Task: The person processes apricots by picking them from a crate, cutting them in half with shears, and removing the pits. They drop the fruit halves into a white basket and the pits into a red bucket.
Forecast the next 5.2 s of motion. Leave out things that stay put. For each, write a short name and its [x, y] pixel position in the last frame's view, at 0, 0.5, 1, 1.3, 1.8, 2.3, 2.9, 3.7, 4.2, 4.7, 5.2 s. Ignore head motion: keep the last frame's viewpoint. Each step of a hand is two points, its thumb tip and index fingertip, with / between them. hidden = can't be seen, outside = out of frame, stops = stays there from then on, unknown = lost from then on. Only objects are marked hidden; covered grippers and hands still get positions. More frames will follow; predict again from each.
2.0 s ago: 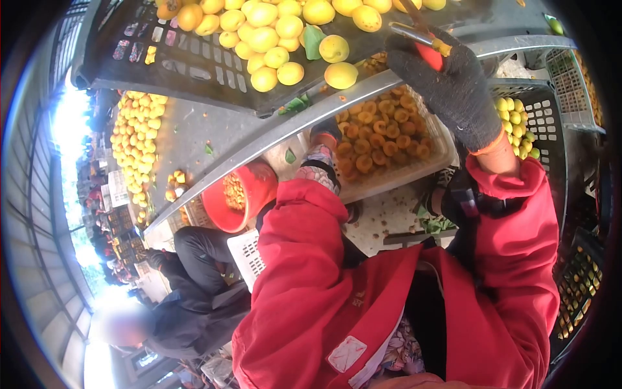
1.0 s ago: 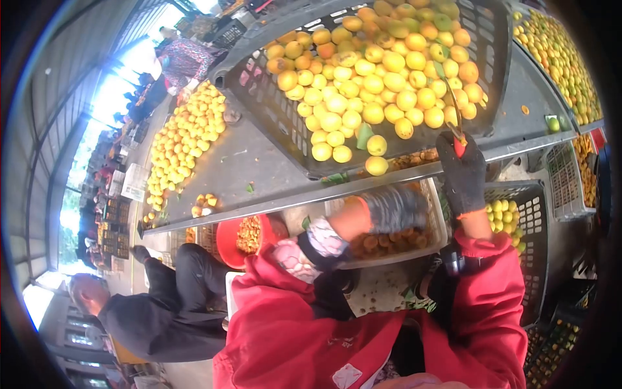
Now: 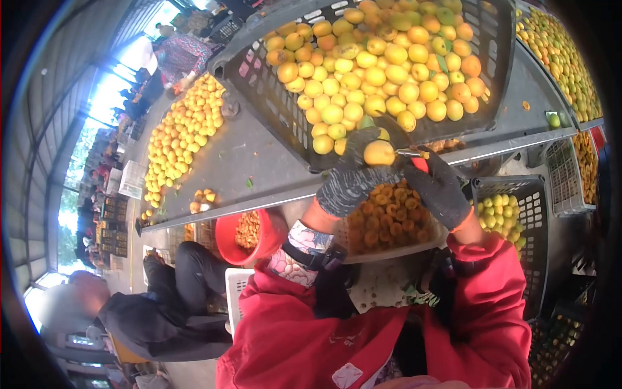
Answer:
red-handled curved knife: [412, 156] [388, 168] [401, 151] [403, 148] [413, 154] [397, 167] [397, 165] [397, 169] [397, 169] [394, 172] [406, 155]
yellow-orange apricot: [379, 153] [371, 167] [385, 152] [385, 154] [371, 149] [358, 148] [369, 146] [366, 149] [371, 148] [383, 157] [389, 169]
left hand: [392, 172]/[381, 140] [382, 185]/[378, 157] [402, 165]/[396, 142] [398, 168]/[391, 141] [366, 156]/[376, 134] [356, 154]/[366, 138] [375, 159]/[377, 137] [375, 159]/[373, 134] [368, 148]/[381, 142] [387, 169]/[387, 145] [379, 164]/[394, 156]
right hand: [408, 171]/[408, 159] [394, 177]/[397, 165] [404, 166]/[410, 156] [396, 189]/[392, 182] [402, 169]/[409, 164] [397, 178]/[403, 171] [399, 178]/[407, 174] [397, 181]/[405, 175] [394, 180]/[401, 177] [387, 185]/[397, 182] [386, 179]/[391, 160]

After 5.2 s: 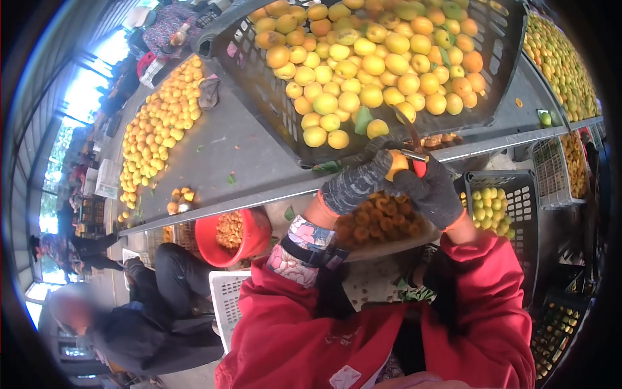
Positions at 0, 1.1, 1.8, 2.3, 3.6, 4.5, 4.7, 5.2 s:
red-handled curved knife: [416, 150] [436, 138] [457, 122] [458, 137] [517, 125] [497, 139] [500, 134] [491, 148]
yellow-orange apricot: [396, 164] [408, 148] [423, 155] [428, 166] hidden [411, 200] [423, 210] [420, 191]
left hand: [384, 159]/[397, 151] [406, 147]/[404, 123] [413, 162]/[411, 133] [421, 172]/[418, 159] [380, 196]/[382, 186] [412, 205]/[414, 200] [421, 218]/[429, 203] [423, 208]/[419, 175]
right hand: [396, 177]/[399, 155] [406, 160]/[402, 149] [445, 132]/[429, 146] [454, 143]/[452, 129] [512, 108]/[508, 116] [494, 115]/[485, 118] [480, 127]/[469, 127] [465, 134]/[458, 154]

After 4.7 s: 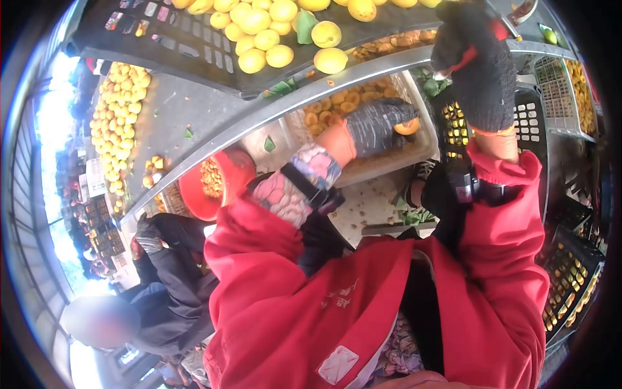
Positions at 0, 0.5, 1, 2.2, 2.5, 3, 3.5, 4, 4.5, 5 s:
red-handled curved knife: [505, 26] [492, 43] [498, 53] [496, 44] [485, 38] [478, 41] [473, 38] [501, 55] [498, 41] [472, 47]
yellow-orange apricot: [407, 125] [395, 103] [402, 85] [408, 102] [404, 105] [396, 107] [395, 104] [402, 88] [405, 87] [402, 105]
left hand: [405, 137]/[413, 117] [402, 126]/[390, 82] [402, 116]/[401, 81] [406, 127]/[406, 92] [408, 121]/[404, 89] [409, 120]/[405, 95] [410, 118]/[411, 90] [402, 118]/[406, 93] [403, 108]/[402, 83] [398, 101]/[386, 75]
right hand: [470, 11]/[452, 12] [447, 21]/[441, 50] [420, 48]/[434, 41] [423, 43]/[437, 53] [417, 39]/[436, 54] [425, 30]/[426, 60] [423, 34]/[432, 53] [421, 41]/[435, 47] [452, 20]/[446, 44] [415, 38]/[411, 48]

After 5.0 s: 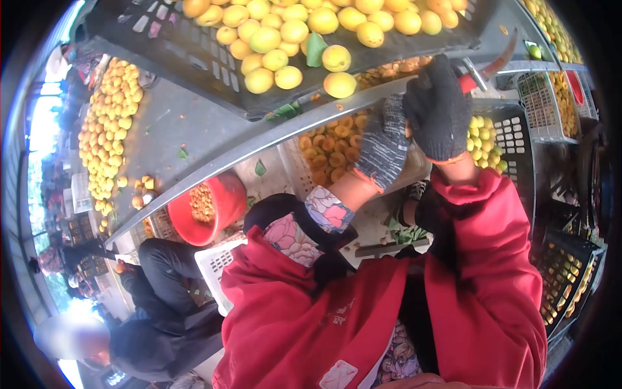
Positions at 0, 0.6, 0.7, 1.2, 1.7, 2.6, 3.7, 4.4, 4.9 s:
red-handled curved knife: [478, 77] [503, 61] [478, 51] [393, 81] [445, 43] [476, 91] outside [350, 64] [372, 19]
yellow-orange apricot: [407, 128] [404, 111] [401, 108] [390, 108] [402, 140] hidden hidden hidden hidden
left hand: [403, 125]/[392, 100] [415, 126]/[403, 96] [408, 122]/[397, 94] [405, 118]/[397, 104] [408, 144]/[405, 138] [384, 170]/[380, 164] [393, 140]/[394, 119] [336, 92]/[314, 55] [320, 82]/[317, 61]
right hand: [429, 68]/[424, 77] [460, 47]/[452, 70] [438, 58]/[429, 72] [392, 106]/[396, 80] [438, 60]/[440, 45] [474, 109]/[474, 84] [367, 15]/outside [351, 65]/[330, 69] [359, 30]/[344, 63]

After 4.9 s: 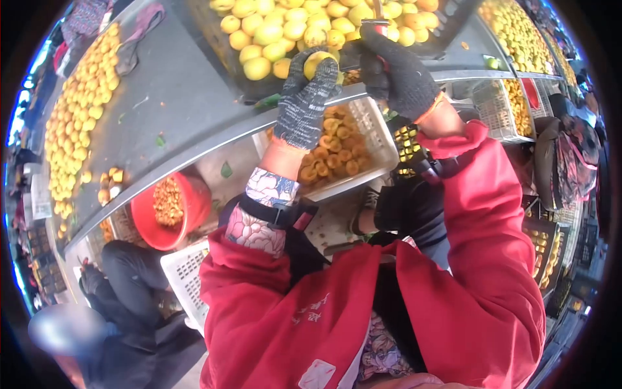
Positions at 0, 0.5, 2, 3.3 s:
red-handled curved knife: [377, 23] [465, 16] [488, 86] [401, 115]
greenish-yellow apricot: [320, 66] [339, 71] [392, 130] [386, 115]
left hand: [329, 65]/[323, 51] [348, 73]/[345, 62] [408, 153]/[404, 114] [401, 138]/[395, 107]
right hand: [368, 30]/[349, 53] [444, 20]/[422, 26] [448, 71]/[446, 91] [402, 125]/[403, 117]

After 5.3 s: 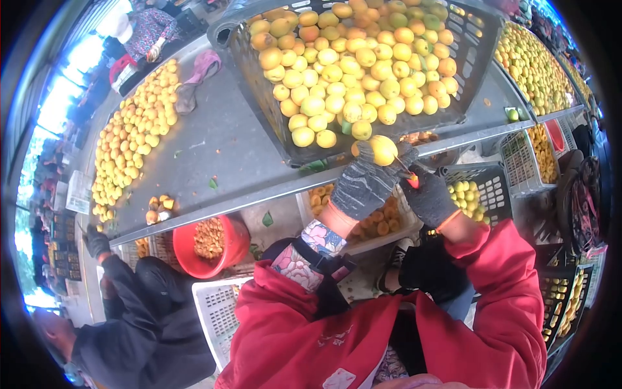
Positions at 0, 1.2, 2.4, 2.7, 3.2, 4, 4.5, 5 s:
red-handled curved knife: [406, 171] [405, 165] [442, 163] [424, 161] [415, 155] [425, 150] [460, 136] [415, 174]
greenish-yellow apricot: [381, 151] [379, 142] [381, 150] [403, 171] [397, 159] [405, 163] [417, 158] [392, 177]
left hand: [391, 174]/[404, 152] [386, 151]/[391, 146] [381, 154]/[386, 142] [391, 169]/[401, 156] [391, 162]/[390, 142] [396, 149]/[406, 151] [404, 168]/[404, 154] [376, 147]/[398, 150]
right hand: [405, 180]/[408, 176] [397, 179]/[401, 179] [411, 179]/[409, 169] [404, 186]/[400, 158] [395, 171]/[392, 157] [410, 162]/[404, 153] [452, 141]/[433, 155] [409, 183]/[402, 168]

